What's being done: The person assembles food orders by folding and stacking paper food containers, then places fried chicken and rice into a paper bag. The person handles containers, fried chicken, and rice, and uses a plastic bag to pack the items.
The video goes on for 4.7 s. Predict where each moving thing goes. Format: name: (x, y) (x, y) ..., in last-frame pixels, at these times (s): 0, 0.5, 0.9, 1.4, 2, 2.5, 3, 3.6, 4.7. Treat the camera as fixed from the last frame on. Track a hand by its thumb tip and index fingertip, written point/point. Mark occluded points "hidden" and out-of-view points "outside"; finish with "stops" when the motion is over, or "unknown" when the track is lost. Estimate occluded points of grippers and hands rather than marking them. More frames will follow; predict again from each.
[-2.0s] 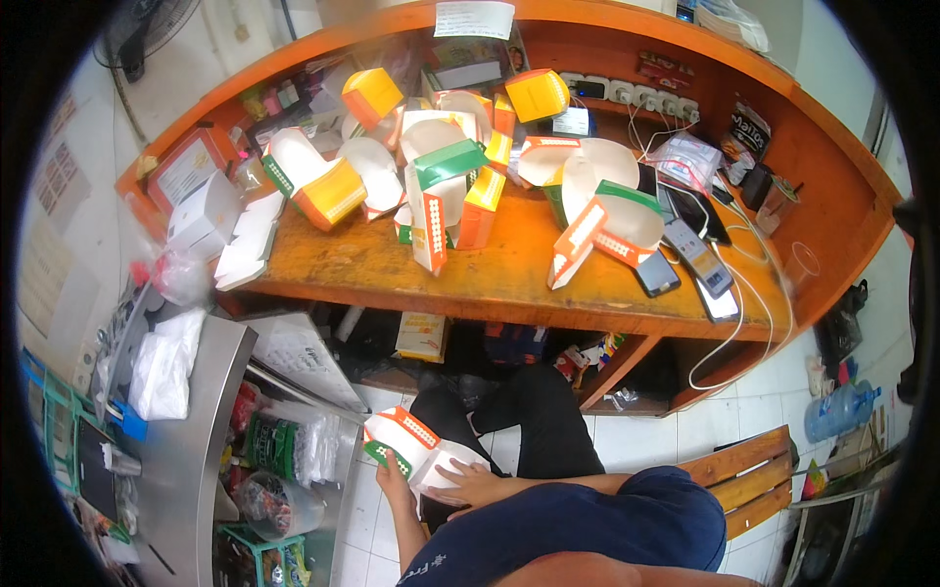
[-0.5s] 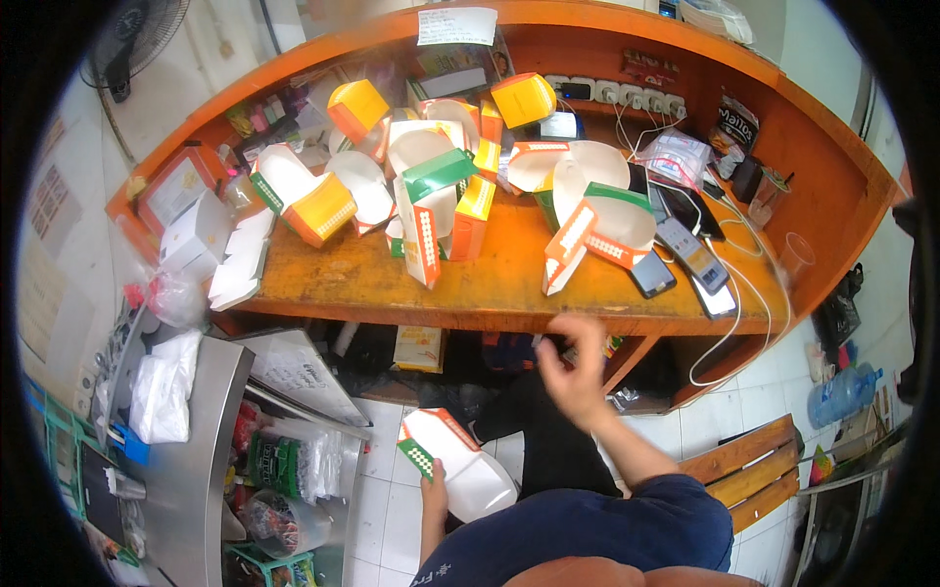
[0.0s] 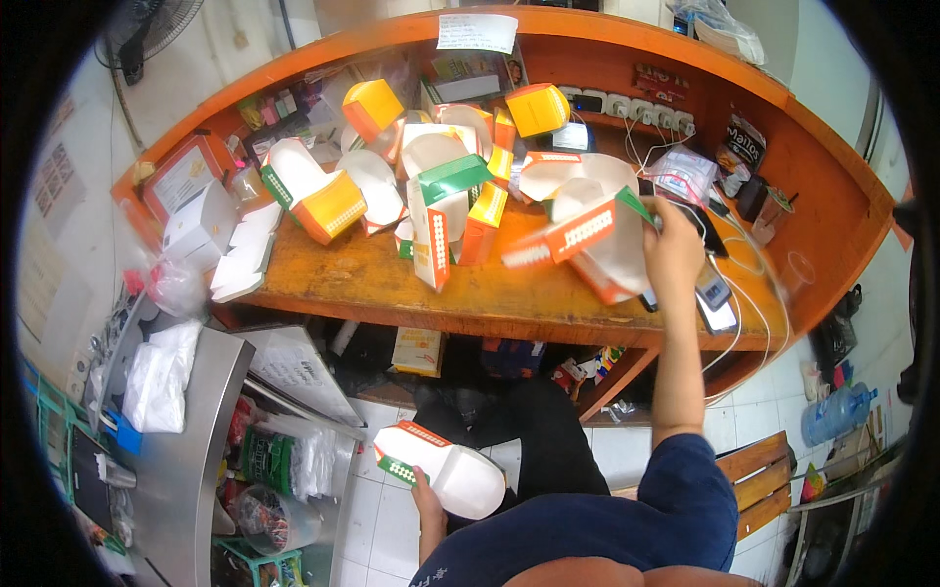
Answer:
stack of nested paper food containers: (438, 468) (392, 464) (430, 475) (410, 471) (440, 479) (433, 467) (427, 461) (414, 475) (409, 461)
orange, green and white paper food container: (587, 239) (443, 480) (441, 472) (438, 483) (444, 478) hidden hidden hidden hidden
orange, green and white paper food container: (587, 194) (587, 194) (587, 194) (587, 194) (550, 251) (429, 459) (427, 458) (415, 473) hidden
orange, green and white paper food container: (562, 173) (562, 173) (562, 173) (562, 173) (562, 173) (562, 173) (562, 173) (562, 173) (453, 463)
left hand: (413, 466)/(427, 463) (402, 480)/(415, 471) (437, 490)/(419, 474) (411, 480)/(405, 476) (409, 473)/(415, 468) (414, 476)/(416, 465) (400, 471)/(400, 466) (379, 480)/(380, 470) (399, 468)/(405, 457)
right hand: (649, 220)/(645, 207) (470, 468)/(466, 454) (473, 476)/(473, 458) (477, 488)/(471, 472) (604, 264)/(609, 265) (455, 493)/(441, 477) (456, 511)/(448, 478) (592, 224)/(589, 206) (476, 511)/(471, 503)

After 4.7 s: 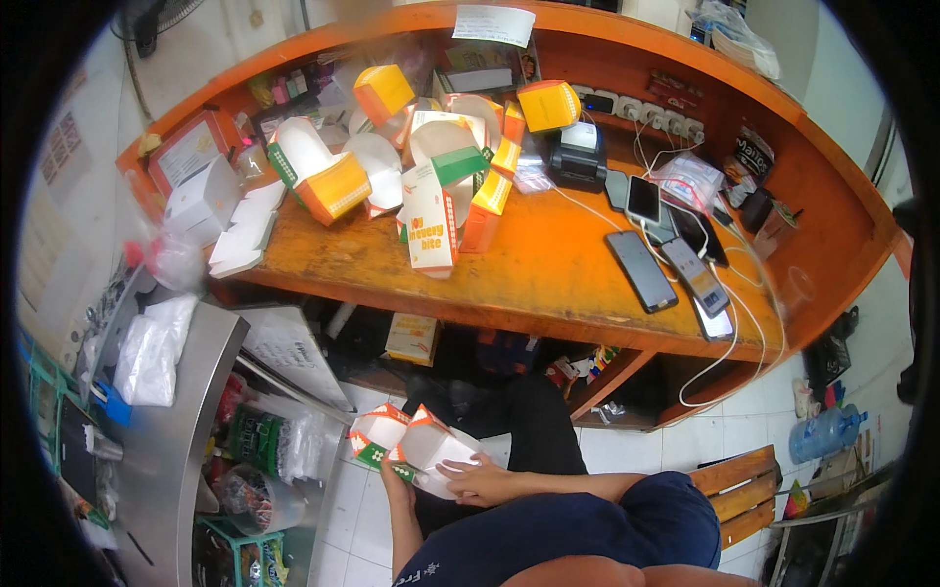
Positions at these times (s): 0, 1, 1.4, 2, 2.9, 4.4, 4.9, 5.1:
stack of nested paper food containers: (397, 448) (414, 430) (417, 439) (409, 441) (453, 458) hidden (411, 450) (409, 450)
orange, green and white paper food container: (441, 452) (457, 431) (444, 460) (438, 458) (453, 455) hidden hidden hidden
orange, green and white paper food container: (548, 106) (548, 106) (548, 106) (548, 106) (548, 106) (548, 106) (554, 130) (559, 167)
left hand: (386, 455)/(393, 444) (387, 433)/(399, 420) (391, 435)/(400, 421) (386, 441)/(397, 430) (419, 457)/(437, 450) unknown
right hand: (461, 502)/(456, 494) (456, 495)/(453, 485) (444, 510)/(436, 497) (449, 505)/(443, 496) (452, 451)/(458, 445) (586, 139)/(596, 134) (584, 148)/(590, 155) (592, 154)/(600, 162)

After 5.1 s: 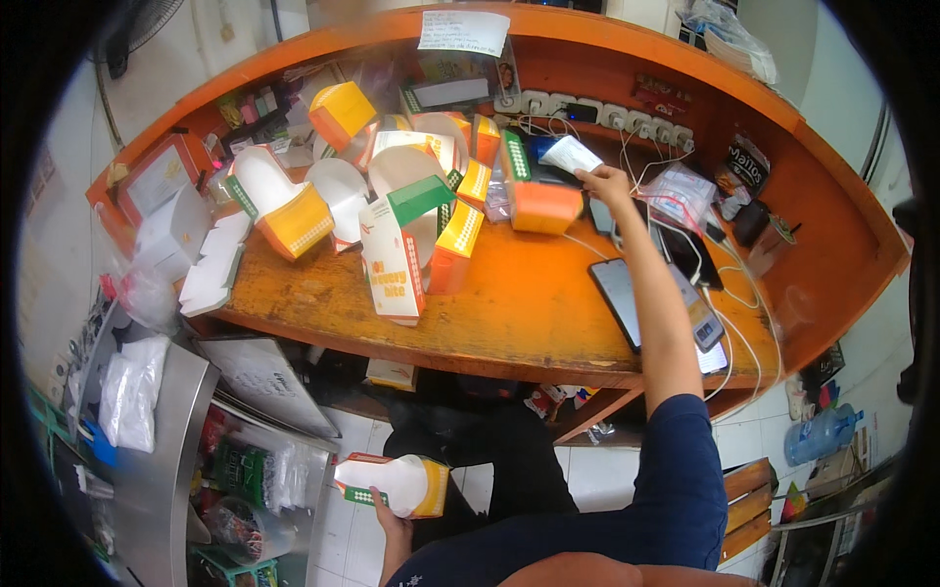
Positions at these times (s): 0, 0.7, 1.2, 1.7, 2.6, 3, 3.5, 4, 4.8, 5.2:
orange, green and white paper food container: (538, 191) (516, 237) (516, 237) (516, 237) (516, 237) (516, 237) (516, 237) (512, 239) (416, 476) (418, 497)
white paper receipt: (571, 156) (556, 124) (557, 126) (652, 207) (561, 356) (583, 313) (571, 308) (579, 315) stops
left hand: (369, 488)/(384, 475) (368, 489)/(385, 477) (369, 489)/(387, 478) (373, 486)/(391, 474) (368, 486)/(383, 474) (367, 487)/(382, 475) (365, 489)/(379, 479) (367, 489)/(379, 477) (380, 494)/(382, 481) (420, 508)/(396, 498)
right hand: (575, 171)/(584, 179) (556, 118)/(568, 109) (575, 107)/(579, 97) (692, 222)/(694, 217) (580, 358)/(563, 336) (588, 258)/(583, 241) (574, 253)/(577, 246) (527, 265)/(529, 229) (437, 510)/(428, 502) (434, 545)/(424, 516)

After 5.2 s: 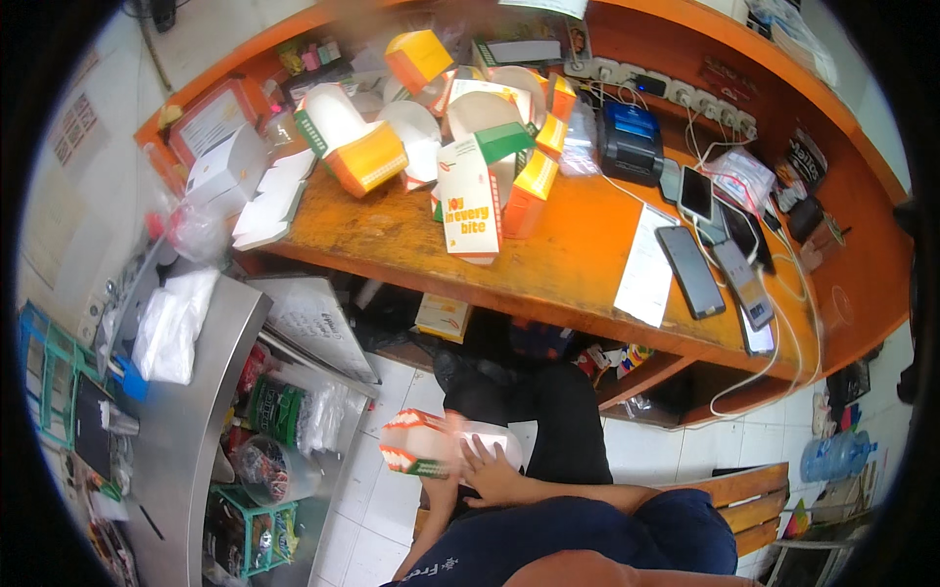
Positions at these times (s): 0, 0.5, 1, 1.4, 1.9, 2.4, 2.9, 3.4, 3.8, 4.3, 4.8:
stack of nested paper food containers: (441, 448) (479, 468) (471, 461) (456, 452) (440, 430) (448, 442) (467, 459) (461, 456) (431, 449) (425, 425) (437, 437)
orange, green and white paper food container: (458, 446) (481, 465) (472, 462) (456, 454) hidden hidden hidden hidden hidden hidden hidden
orange, green and white paper food container: (479, 191) (479, 191) (479, 191) (472, 160) (476, 452) (466, 450) (463, 456) (460, 454) (432, 446) hidden hidden
orange, green and white paper food container: (526, 198) (526, 198) (526, 198) (526, 198) (526, 198) (526, 198) (526, 198) (526, 198) (481, 224) (445, 439) (459, 440)
left hand: (458, 458)/(434, 446) (458, 456)/(437, 430) (459, 469)/(459, 470) (435, 449)/(442, 453) (433, 441)/(438, 434) (464, 475)/(428, 443) (441, 451)/(437, 448) (444, 459)/(444, 448) (407, 443)/(409, 434) (423, 437)/(425, 427) (454, 467)/(421, 450)
right hand: (466, 498)/(461, 467) (488, 436)/(494, 416) (504, 292)/(510, 264) (491, 108)/(488, 83) (501, 446)/(494, 422) (487, 451)/(483, 435) (494, 429)/(480, 409) (466, 353)/(469, 319) (521, 232)/(525, 215) (471, 470)/(468, 460) (460, 490)/(460, 473)

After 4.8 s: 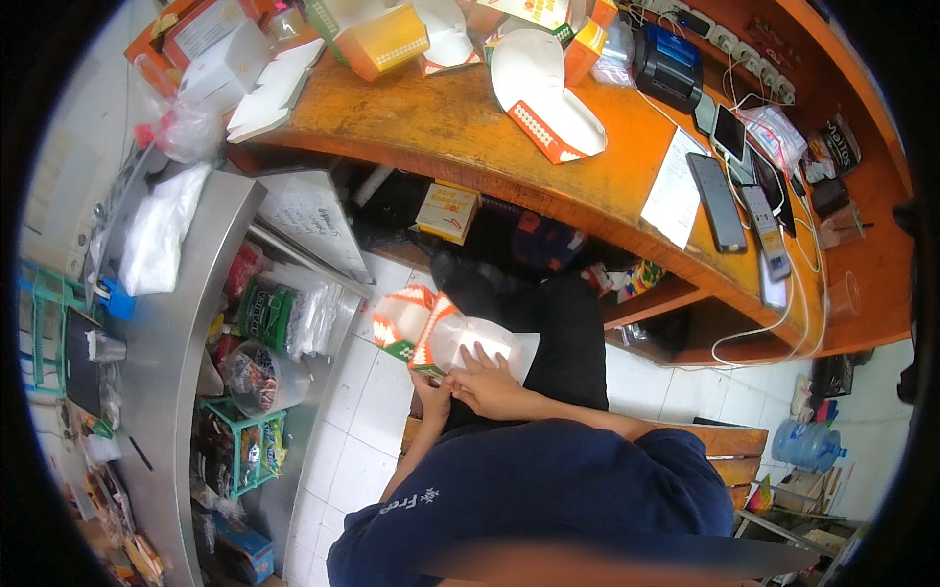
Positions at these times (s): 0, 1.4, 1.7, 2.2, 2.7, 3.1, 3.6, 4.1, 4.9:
stack of nested paper food containers: (433, 340) (441, 331) (453, 342) (447, 353) (449, 364) (445, 362) (451, 354) (447, 357) (450, 243)
orange, green and white paper food container: (545, 98) (464, 368) (469, 378) (451, 378) (448, 363) (447, 361) (453, 352) (447, 354) (451, 241)
orange, green and white paper food container: (532, 12) (532, 12) (532, 12) (532, 12) (532, 12) (532, 16) (583, 60) (531, 102) (491, 160)
orange, green and white paper food container: (579, 48) (579, 48) (579, 48) (579, 48) (579, 48) (579, 48) (585, 54) (592, 60) (570, 72)
left hand: (450, 374)/(415, 353) (417, 328)/(454, 328) (424, 324)/(454, 321) (421, 336)/(434, 329) (426, 353)/(429, 350) (418, 352)/(425, 348) (422, 343)/(429, 335) (417, 345)/(426, 338) (410, 241)/(415, 228)
right hand: (454, 399)/(455, 381) (489, 397)/(465, 390) (486, 424)/(473, 414) (495, 417)/(495, 415) (462, 158)/(461, 141) (525, 85)/(536, 69) (590, 4)/(582, 17) (532, 83)/(546, 31) (530, 149)/(537, 127)

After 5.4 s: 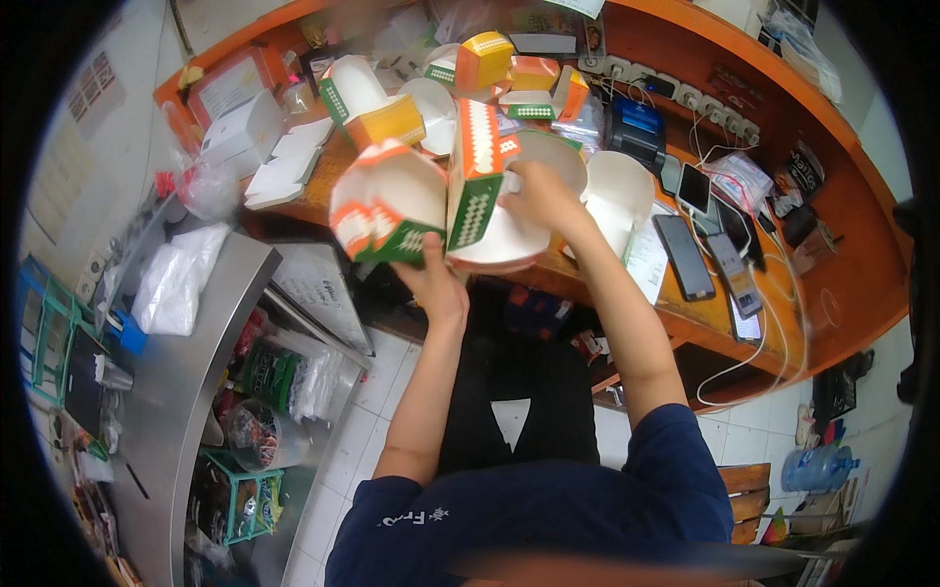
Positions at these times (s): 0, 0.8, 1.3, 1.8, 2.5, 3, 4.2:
stack of nested paper food containers: (419, 220) (441, 193) (438, 194) (433, 195) (440, 201) (438, 210) (456, 399)
orange, green and white paper food container: (492, 198) (492, 189) (440, 191) (434, 191) hidden hidden hidden
orange, green and white paper food container: (543, 158) (543, 158) (515, 146) (524, 81) (446, 196) (443, 211) hidden
orange, green and white paper food container: (613, 205) (613, 205) (613, 205) (613, 205) (613, 205) (623, 206) (447, 400)
left hand: (430, 231)/(392, 225) (458, 219)/(406, 195) (403, 200)/(372, 194) (399, 195)/(383, 182) (407, 177)/(419, 173) (398, 190)/(403, 187) (425, 390)/(430, 373)
right hand: (502, 201)/(506, 175) (509, 206)/(500, 170) (541, 198)/(539, 181) (509, 187)/(503, 177) (471, 294)/(469, 262) (608, 129)/(618, 139) (417, 359)/(439, 346)

